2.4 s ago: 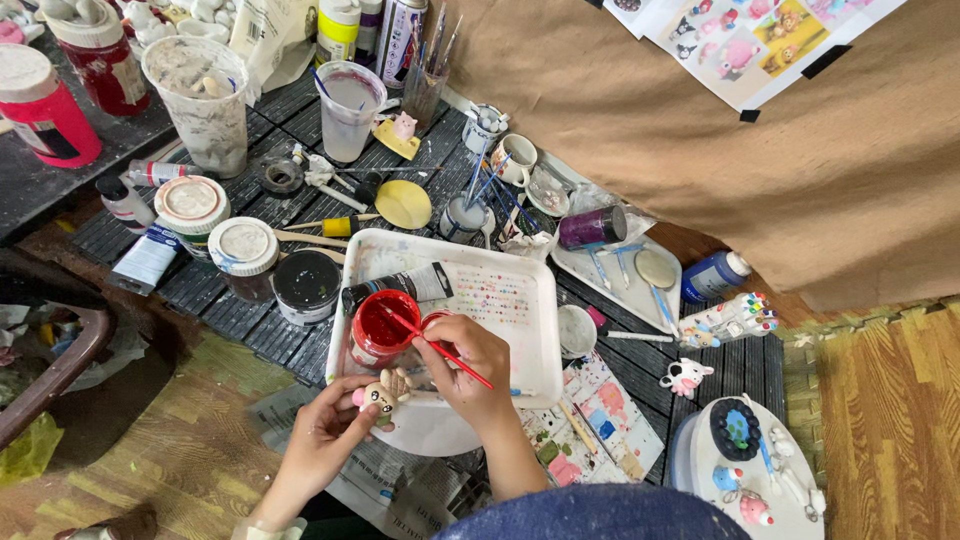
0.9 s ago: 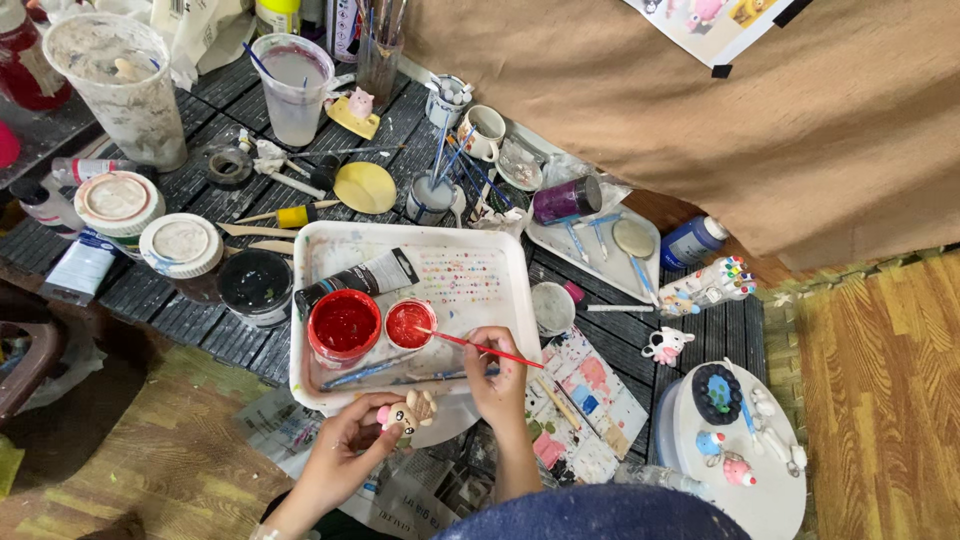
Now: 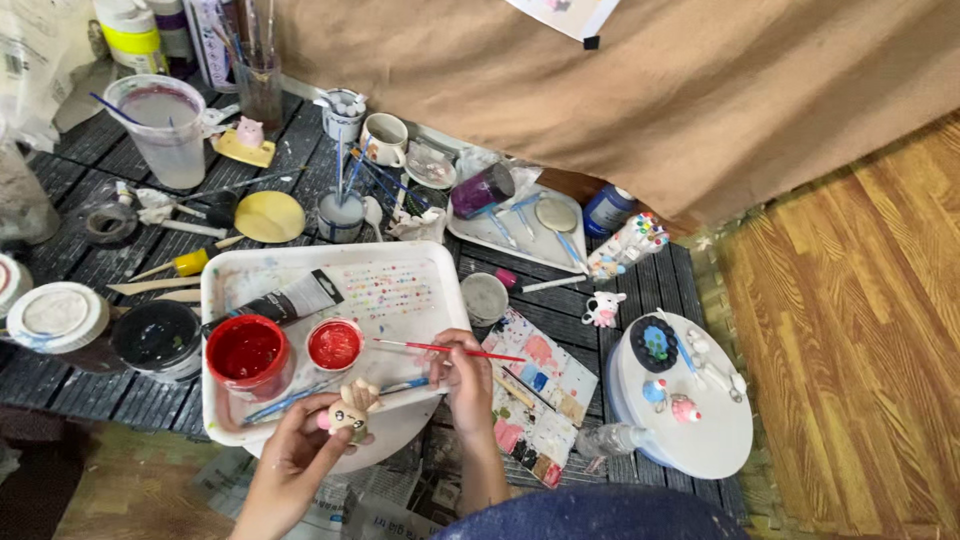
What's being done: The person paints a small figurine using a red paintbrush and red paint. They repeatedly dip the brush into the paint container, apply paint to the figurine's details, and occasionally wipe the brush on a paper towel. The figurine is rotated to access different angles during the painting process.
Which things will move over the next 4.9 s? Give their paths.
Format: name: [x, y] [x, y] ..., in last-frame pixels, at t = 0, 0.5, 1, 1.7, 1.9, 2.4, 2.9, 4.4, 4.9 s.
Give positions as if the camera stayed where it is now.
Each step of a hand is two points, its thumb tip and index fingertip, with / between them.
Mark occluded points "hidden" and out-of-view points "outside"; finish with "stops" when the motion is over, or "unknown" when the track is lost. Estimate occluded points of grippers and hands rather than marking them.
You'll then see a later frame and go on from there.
small beige figurine keychain: [348, 414] [403, 348] [378, 339] [375, 344] [353, 362] [316, 453] [314, 444] [258, 460] [260, 458]
red paintbrush: [454, 351] [526, 376] [480, 339] [475, 335] [479, 336] [389, 336] [387, 337] [295, 355] [349, 303]
red paint jar: [250, 355] [250, 355] [250, 355] [250, 355] [250, 355] [250, 355] [250, 355] [240, 326] [239, 314]
dark paint tube: [279, 305] [279, 305] [279, 305] [279, 305] [279, 305] [279, 305] [279, 305] [279, 305] [219, 275]
left hand: [341, 439]/[341, 405] [399, 371]/[393, 340] [381, 363]/[369, 342] [378, 367]/[367, 350] [356, 395]/[343, 370] [303, 480]/[309, 455] [302, 471]/[310, 448] [240, 491]/[255, 451] [239, 488]/[254, 446]
right hand: [454, 351]/[444, 345] [500, 349]/[496, 343] [438, 332]/[429, 334] [430, 335]/[426, 334] [433, 330]/[429, 329] [346, 342]/[344, 342] [346, 345]/[350, 338] [215, 367]/[285, 318] [303, 280]/[337, 272]

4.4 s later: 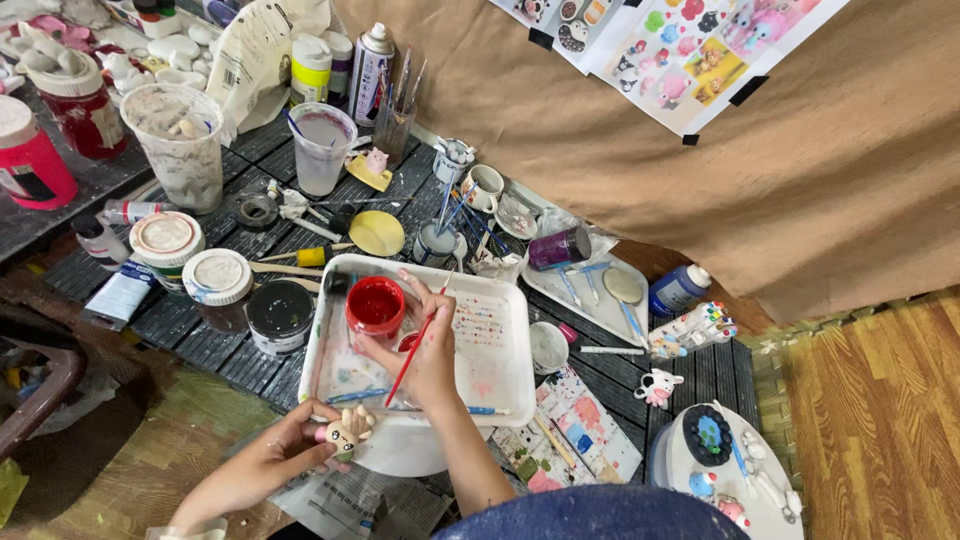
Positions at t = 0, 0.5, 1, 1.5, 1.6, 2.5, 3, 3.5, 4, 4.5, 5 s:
small beige figurine keychain: [346, 430] [349, 429] [349, 430] [351, 428] [352, 428] [443, 415] [418, 419] [469, 340] [496, 338] stops
red paintbrush: [417, 343] [452, 316] [435, 298] [448, 306] [455, 292] [583, 385] [474, 320] [585, 389] [592, 371] [592, 363] [589, 363]
dark paint tube: [339, 282] [350, 268] [354, 269] [398, 273] [402, 271] stops
left hand: [328, 452]/[345, 422] [328, 449]/[346, 417] [332, 449]/[349, 416] [332, 448]/[349, 421] [333, 447]/[348, 424] [430, 435]/[436, 413] [409, 434]/[415, 415] [467, 361]/[471, 331] [496, 361]/[491, 331] stops
right hand: [357, 336]/[417, 311] [422, 288]/[448, 288] [405, 309]/[433, 284] [428, 282]/[451, 272] [438, 272]/[464, 268] [567, 367]/[551, 361] [448, 328]/[452, 330] [558, 358]/[564, 359] [556, 350]/[547, 351] [542, 342]/[535, 346] [538, 341]/[531, 345]

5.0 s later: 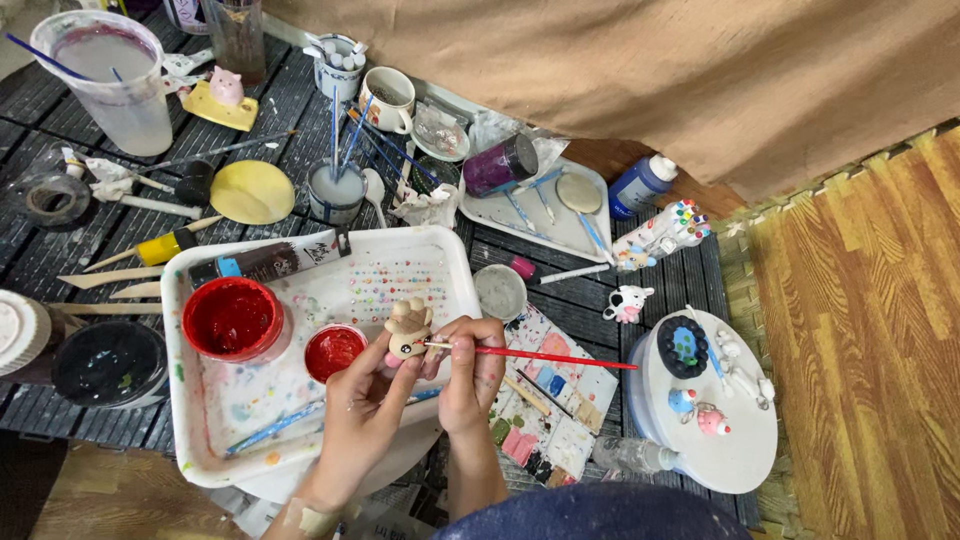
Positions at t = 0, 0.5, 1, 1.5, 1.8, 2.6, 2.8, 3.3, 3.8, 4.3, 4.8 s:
small beige figurine keychain: [406, 333] [405, 331] [406, 331] [406, 330] [407, 331] [405, 384] [401, 405] [476, 408] [477, 398] [441, 389] [422, 449]
red paintbrush: [533, 355] [532, 353] [533, 356] [533, 354] [534, 355] [545, 383] [510, 376] [530, 429] [516, 427] [500, 424] [504, 431]
left hand: [414, 365]/[405, 322] [413, 363]/[403, 322] [414, 365]/[404, 321] [415, 366]/[403, 323] [415, 367]/[404, 322] [392, 378]/[398, 336] [387, 385]/[394, 341] [448, 381]/[450, 335] [444, 387]/[463, 341] [405, 365]/[435, 337] [316, 387]/[342, 324]
right hand: [463, 340]/[455, 343] [463, 338]/[454, 341] [464, 339]/[455, 340] [463, 337]/[454, 340] [465, 339]/[455, 342] [502, 344]/[494, 340] [494, 354]/[479, 342] [488, 374]/[507, 364] [481, 375]/[501, 371] [491, 370]/[485, 357] [497, 375]/[475, 385]

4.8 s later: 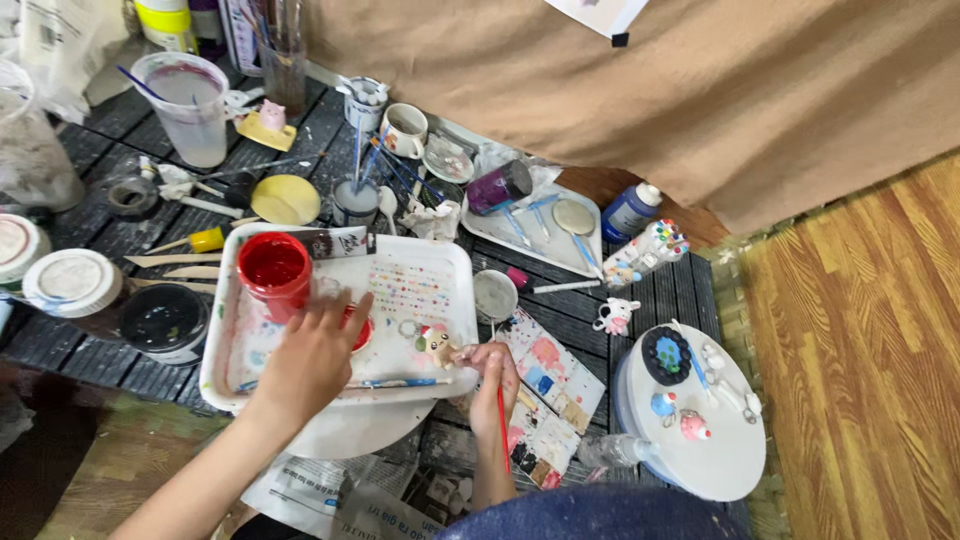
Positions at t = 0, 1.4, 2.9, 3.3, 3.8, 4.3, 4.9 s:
red paintbrush: [501, 402] [402, 301] [382, 302] [385, 297] [371, 272] [387, 219] [393, 175]
red paint jar: [274, 274] [305, 305] [339, 315] [342, 301] [336, 288] [286, 269] [265, 292]
white jar lid with red paint inside: [357, 328] [334, 286] [364, 292] [363, 282] [352, 260] [298, 244] [260, 270]
left hand: [337, 345]/[363, 290] [319, 340]/[310, 267] [361, 339]/[339, 281] [361, 326]/[335, 271] [357, 307]/[324, 260] [316, 290]/[265, 237] [308, 312]/[266, 260]
right hand: [496, 351]/[477, 360] [334, 331]/[328, 265] [346, 289]/[383, 271] [345, 286]/[383, 263] [331, 261]/[373, 248] [362, 180]/[355, 185] [363, 182]/[379, 192]

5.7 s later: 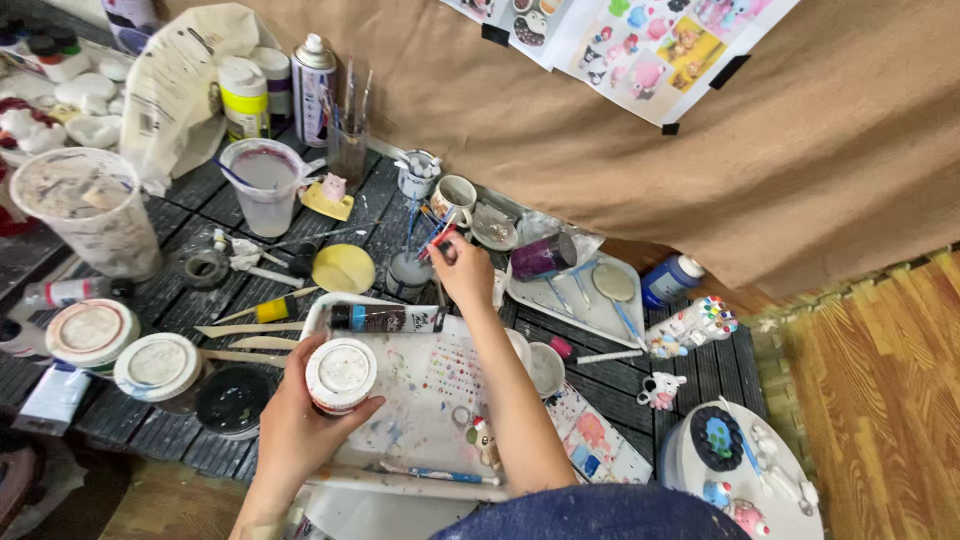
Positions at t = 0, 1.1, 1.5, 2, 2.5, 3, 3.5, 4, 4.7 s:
red paintbrush: [437, 243] [456, 243] [456, 239] [489, 275] [532, 268] [615, 403] [653, 479] [611, 493] [593, 487]
crumpled white paper towel: [498, 285] [498, 285] [498, 285] [498, 285] [511, 279] [587, 411] [609, 435] [591, 457] [527, 416]
left hand: [378, 402]/[321, 338] [378, 407]/[340, 368] [378, 409]/[339, 368] [380, 413]/[337, 369] [369, 451]/[285, 407] [553, 440]/[528, 358] [572, 437]/[576, 424] [546, 422]/[571, 436] [492, 396]/[509, 396]
right hand: [425, 253]/[434, 251] [449, 248]/[453, 247] [447, 246]/[451, 243] [482, 276]/[485, 270] [515, 262]/[533, 263] [574, 393]/[601, 400] [685, 508]/[666, 495] [633, 496]/[620, 493] [613, 498]/[599, 501]

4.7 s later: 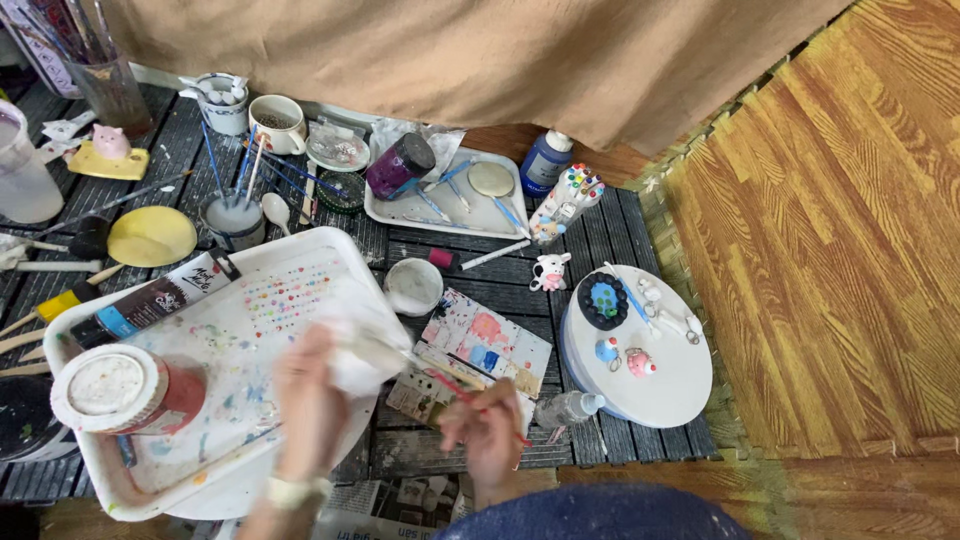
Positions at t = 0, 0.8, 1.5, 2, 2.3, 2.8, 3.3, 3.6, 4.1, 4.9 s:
red paintbrush: [465, 393] [498, 422] [557, 419] [536, 426] [512, 408] [539, 416] [532, 422] [532, 427] [555, 440] [475, 418]
crumpled white paper towel: [360, 349] [449, 418] [293, 187] [291, 224] [291, 224] [291, 224] [291, 224] [291, 224] [291, 224] hidden
left hand: [325, 339]/[347, 333] [430, 408]/[435, 405] [273, 182]/[256, 163] [393, 382]/[396, 355] [408, 464]/[415, 445] [317, 394]/[310, 373] [314, 406]/[309, 399] [319, 415]/[313, 403] [319, 417]/[311, 404] [257, 458]/[254, 446]
right hand: [486, 397]/[474, 404] [526, 417]/[518, 424] [553, 420]/[558, 416] [531, 420]/[524, 420] [510, 402]/[505, 403] [503, 398]/[501, 403] [498, 407]/[494, 413] [502, 408]/[497, 410] [529, 413]/[539, 410] [459, 386]/[445, 378]

